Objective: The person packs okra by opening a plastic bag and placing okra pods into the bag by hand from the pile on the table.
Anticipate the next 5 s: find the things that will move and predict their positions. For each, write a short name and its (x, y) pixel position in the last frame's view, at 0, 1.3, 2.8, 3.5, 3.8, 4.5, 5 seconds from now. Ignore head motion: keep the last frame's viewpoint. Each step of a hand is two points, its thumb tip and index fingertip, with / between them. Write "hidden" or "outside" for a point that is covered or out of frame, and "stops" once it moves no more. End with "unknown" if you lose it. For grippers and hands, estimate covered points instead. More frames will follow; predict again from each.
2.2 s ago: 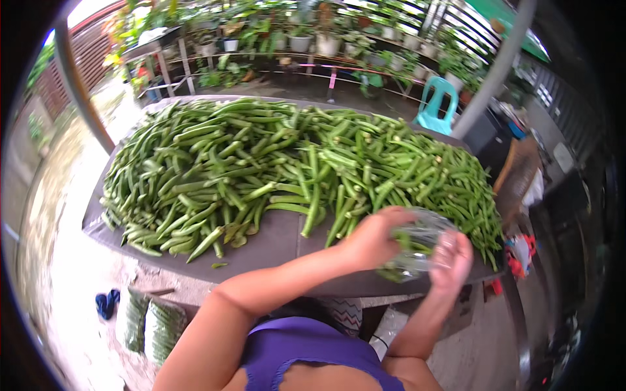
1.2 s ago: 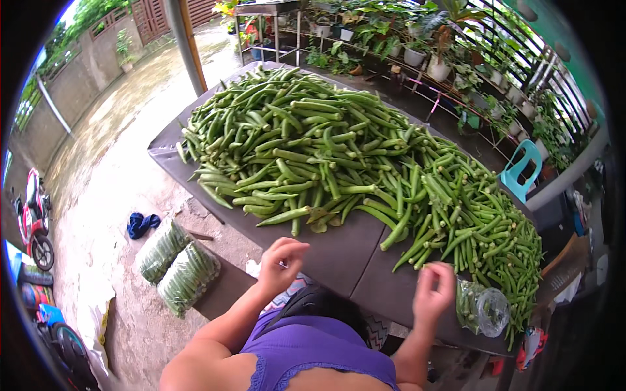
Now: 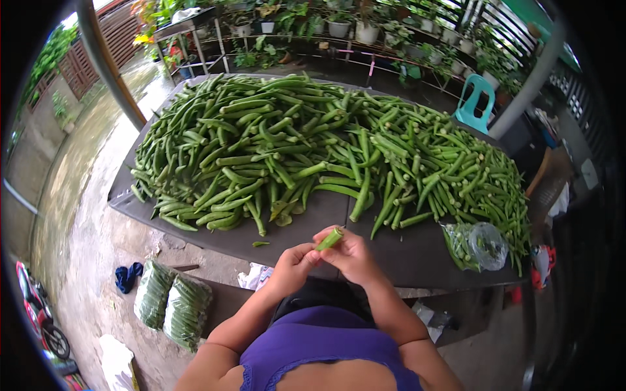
green okra pod: (330, 239) hidden (491, 278) stops
green okra pod: hidden hidden hidden (425, 181) (455, 198) (497, 276) (497, 276)
left hand: (319, 250)/(325, 257) (302, 242)/(304, 235) (307, 245)/(308, 241) (310, 247)/(310, 242) (309, 246)/(310, 242) (306, 244)/(308, 240) (307, 245)/(308, 237)
right hand: (320, 250)/(319, 236) (485, 267)/(489, 262) (445, 183)/(435, 191) (423, 188)/(426, 182) (458, 205)/(449, 202) (514, 257)/(518, 257) (378, 199)/(393, 202)

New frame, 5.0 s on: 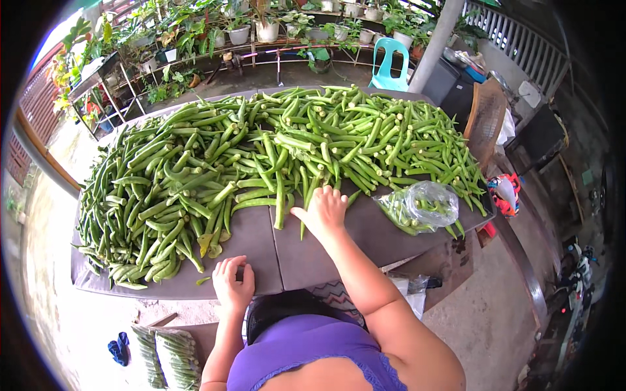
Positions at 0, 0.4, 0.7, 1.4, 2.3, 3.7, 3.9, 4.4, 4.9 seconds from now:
clear plastic bag: hidden hidden hidden (399, 302) (396, 297) (385, 299) (385, 301) (390, 303) (393, 308)
long green okra pod: (309, 198) (318, 207) (332, 167) (342, 159) stops
left hand: (247, 268)/(244, 260) (250, 270)/(249, 263) (248, 269)/(246, 262) (239, 263)/(233, 251) (235, 264)/(229, 253) (238, 266)/(234, 257) (239, 267)/(235, 258) (243, 265)/(240, 257) (287, 279)/(290, 269)
right hand: (301, 198)/(317, 195) (317, 208)/(318, 213) (332, 180)/(336, 170) (419, 296)/(422, 294) (396, 274)/(397, 281) (390, 290)/(394, 285) (393, 289)/(400, 288) (399, 295)/(403, 296) (421, 299)/(424, 299)

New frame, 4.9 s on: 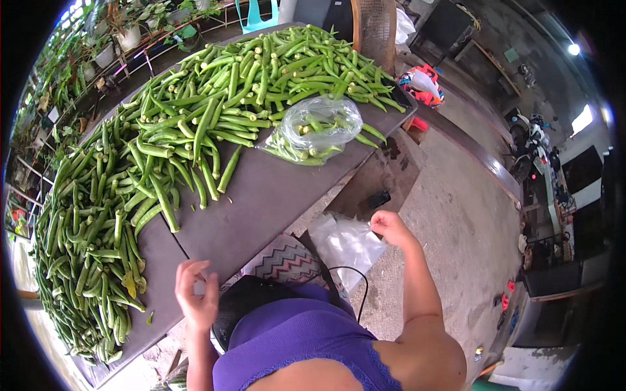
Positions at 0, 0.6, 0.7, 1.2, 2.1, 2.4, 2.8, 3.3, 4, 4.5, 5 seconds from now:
clear plastic bag: (347, 246) (303, 272) (272, 273) (184, 260) (187, 262) (161, 244) (175, 213) (183, 218) (179, 241) (178, 238) (162, 253)
left hand: (211, 277)/(206, 266) (272, 255)/(258, 205) (236, 246)/(225, 218) (131, 242)/(138, 242) (170, 233)/(175, 235) (117, 228)/(118, 231) (153, 225)/(142, 221) (168, 245)/(177, 257) (153, 240)/(152, 230) (149, 241)/(155, 243) (134, 247)/(129, 247)
right hand: (372, 225)/(376, 223) (308, 217)/(302, 206) (246, 219)/(249, 209) (150, 207)/(152, 194) (163, 241)/(155, 225) (208, 281)/(195, 273) (169, 180)/(166, 172) (217, 141)/(223, 168) (198, 208)/(204, 218) (197, 227)/(195, 205) (180, 239)/(183, 242)

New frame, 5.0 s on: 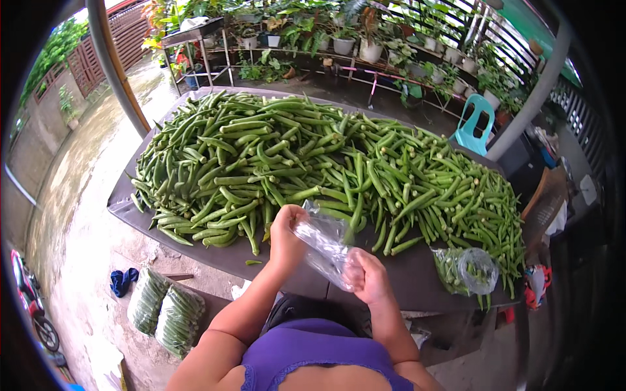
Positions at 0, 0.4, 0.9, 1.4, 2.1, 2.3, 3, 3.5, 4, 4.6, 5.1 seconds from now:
clear plastic bag: (325, 246) (340, 249) (337, 250) (341, 275) (351, 273) (336, 274) (344, 252) (343, 255) (333, 257) stops
green okra pod: (356, 217) (356, 217) (356, 217) (356, 217) (375, 228) (333, 260) (337, 255) (341, 249) stops
green okra pod: (407, 245) (407, 245) (407, 245) (407, 245) (407, 245) (407, 245) (407, 245) (400, 238) (333, 254) (337, 260) (337, 260)
green okra pod: hidden hidden hidden hidden hidden (390, 238) (390, 238) (390, 238) (390, 238) (389, 241) (341, 261)
left hand: (306, 219)/(303, 216) (307, 236)/(301, 229) (300, 252)/(315, 247) (304, 273)/(321, 265) (319, 274)/(332, 262) (318, 272)/(331, 255) (310, 267)/(321, 257) (317, 268)/(318, 241) (312, 269)/(321, 242) stops
right hand: (355, 256)/(351, 259) (375, 245)/(373, 244) (366, 257)/(366, 243) (371, 231)/(359, 224) (371, 242)/(362, 234) (340, 270)/(338, 256) (338, 264)/(337, 251) (401, 249)/(401, 241) (344, 258)/(342, 249) (395, 247)/(388, 242) (349, 264)/(353, 252)

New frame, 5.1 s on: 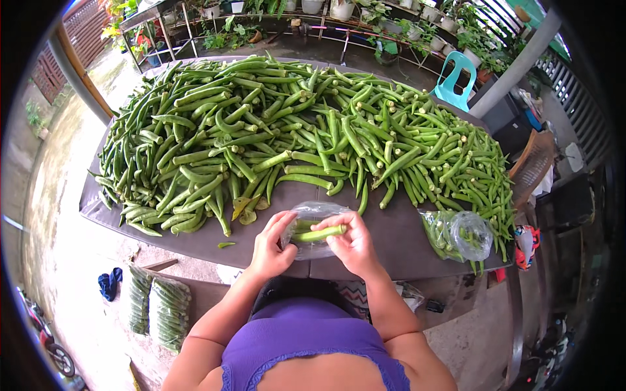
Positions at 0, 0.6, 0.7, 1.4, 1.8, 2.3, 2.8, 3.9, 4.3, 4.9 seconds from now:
clear plastic bag of small okra: (458, 236) (458, 236) (458, 236) (458, 236) (458, 236) (458, 236) (458, 236) (458, 236) (458, 236) (444, 229)
curved green okra pod: (305, 179) (305, 179) (300, 179) (312, 232) stops
long green okra pod: (309, 170) (309, 170) (309, 170) (309, 170) (309, 170) (324, 157) (368, 185) (377, 215) stops
green okra pod: hidden hidden hidden hidden hidden hidden hidden (375, 161) (487, 252) (456, 231)
left hand: (288, 245)/(294, 213) (286, 245)/(292, 215) (287, 246)/(294, 216) (288, 243)/(291, 213) (286, 242)/(290, 213) (288, 242)/(292, 214) (291, 242)/(290, 214) (302, 223)/(304, 210) (288, 235)/(288, 208) (287, 236)/(283, 212)
right hand: (329, 235)/(332, 222) (329, 204)/(328, 198) (317, 194)/(319, 184) (329, 235)/(324, 224) (310, 203)/(311, 196) (324, 166)/(322, 159) (365, 185)/(369, 172) (368, 169)/(363, 164) (484, 260)/(492, 248) (454, 206)/(461, 200)

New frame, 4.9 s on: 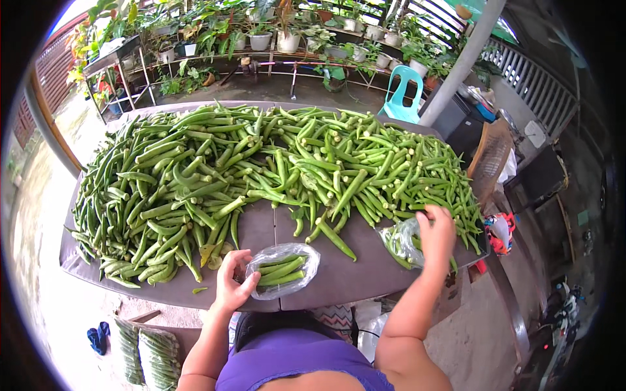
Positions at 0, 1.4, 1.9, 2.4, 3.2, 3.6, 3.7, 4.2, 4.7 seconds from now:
clear plastic bag of small okra: (406, 242) (421, 246) stops
green okra pod: hidden hidden (351, 175) (285, 264) (282, 266) (280, 266) (280, 266) (280, 266) hidden
green okra pod: hidden hidden hidden hidden hidden hidden (379, 165) (317, 208) (276, 253)
left hand: (257, 275)/(249, 253) (264, 255)/(259, 255) (267, 264)/(267, 266) (270, 250)/(270, 253) (270, 255)/(264, 253) (265, 254)/(261, 255) (264, 255)/(261, 257) (269, 249)/(264, 251) (261, 247)/(258, 245)
right hand: (413, 218)/(419, 211) (287, 259)/(281, 254) (358, 179)/(358, 171) (302, 260)/(299, 252) (286, 256)/(288, 255) (386, 162)/(385, 161) (387, 160)/(387, 156) (341, 211)/(338, 205) (288, 253)/(285, 245)

